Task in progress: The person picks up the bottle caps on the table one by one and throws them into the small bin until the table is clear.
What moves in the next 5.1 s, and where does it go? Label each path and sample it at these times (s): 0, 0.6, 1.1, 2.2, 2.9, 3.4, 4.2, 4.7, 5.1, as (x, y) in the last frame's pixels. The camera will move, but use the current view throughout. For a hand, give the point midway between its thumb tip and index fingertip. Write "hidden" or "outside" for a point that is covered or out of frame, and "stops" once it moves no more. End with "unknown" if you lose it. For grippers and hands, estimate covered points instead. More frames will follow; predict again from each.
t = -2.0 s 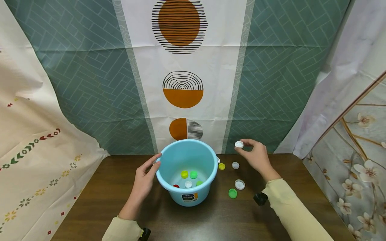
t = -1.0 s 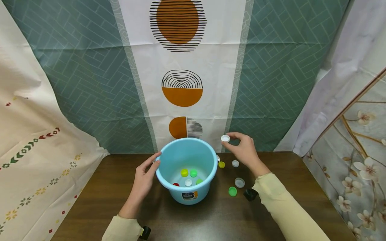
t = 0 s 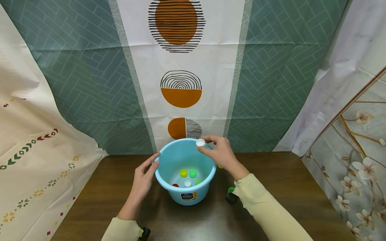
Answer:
white bottle cap with green print: (201, 143) (191, 146) (185, 149) (181, 181) stops
right hand: (197, 144) (187, 148) (182, 151) (180, 150) (212, 144) (237, 154) (240, 175) (238, 182) (237, 184)

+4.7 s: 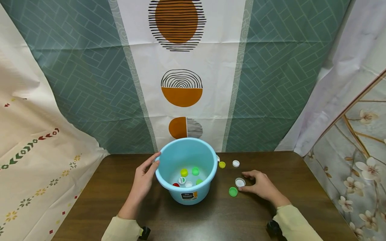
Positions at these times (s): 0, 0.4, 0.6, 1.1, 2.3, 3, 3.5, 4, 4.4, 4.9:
wide white bottle cap: (240, 182) (240, 182) (240, 183) (242, 176) (232, 154) (221, 144) (213, 140) (203, 140) (192, 143) (183, 147)
right hand: (239, 182) (238, 184) (238, 185) (240, 178) (230, 156) (218, 147) (210, 141) (200, 142) (189, 145) (180, 150)

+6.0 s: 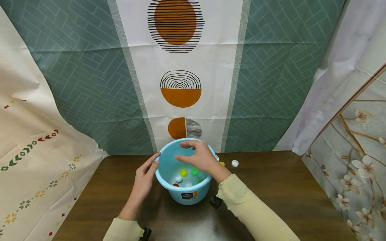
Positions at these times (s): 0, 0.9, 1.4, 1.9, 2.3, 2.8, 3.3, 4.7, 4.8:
green bottle cap: (232, 191) (232, 191) (232, 191) (232, 191) (232, 191) (232, 191) (232, 191) (236, 165) (236, 162)
right hand: (176, 152) (206, 144) (228, 156) (231, 179) (230, 190) (230, 193) (230, 193) (234, 167) (233, 164)

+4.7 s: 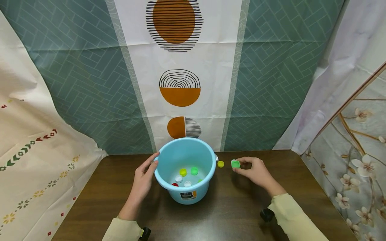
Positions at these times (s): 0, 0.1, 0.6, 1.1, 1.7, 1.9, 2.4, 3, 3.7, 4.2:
green bottle cap: (235, 164) (235, 161) (232, 150) (223, 144) (206, 139) (200, 140) (184, 144) (173, 149) (172, 151) (190, 175)
right hand: (233, 166) (233, 163) (229, 152) (220, 146) (203, 142) (196, 142) (180, 147) (169, 151) (169, 152) (171, 149)

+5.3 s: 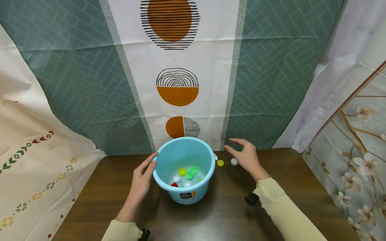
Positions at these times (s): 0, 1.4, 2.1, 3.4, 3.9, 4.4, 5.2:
small white bottle cap: (234, 161) (234, 161) (235, 163) (238, 148) (231, 142) (220, 138) (200, 135)
right hand: (226, 143) (230, 163) (232, 165) (235, 149) (227, 143) (216, 138) (197, 136)

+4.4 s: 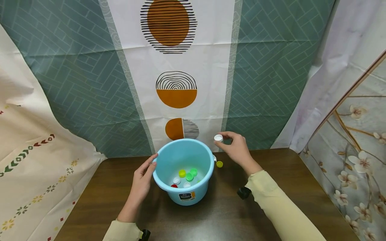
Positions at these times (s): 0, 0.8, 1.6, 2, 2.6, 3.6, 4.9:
small white bottle cap: (218, 138) (199, 136) (182, 143) (178, 147) (179, 180) stops
right hand: (215, 139) (196, 137) (178, 144) (174, 148) (175, 147) (218, 143) (215, 163)

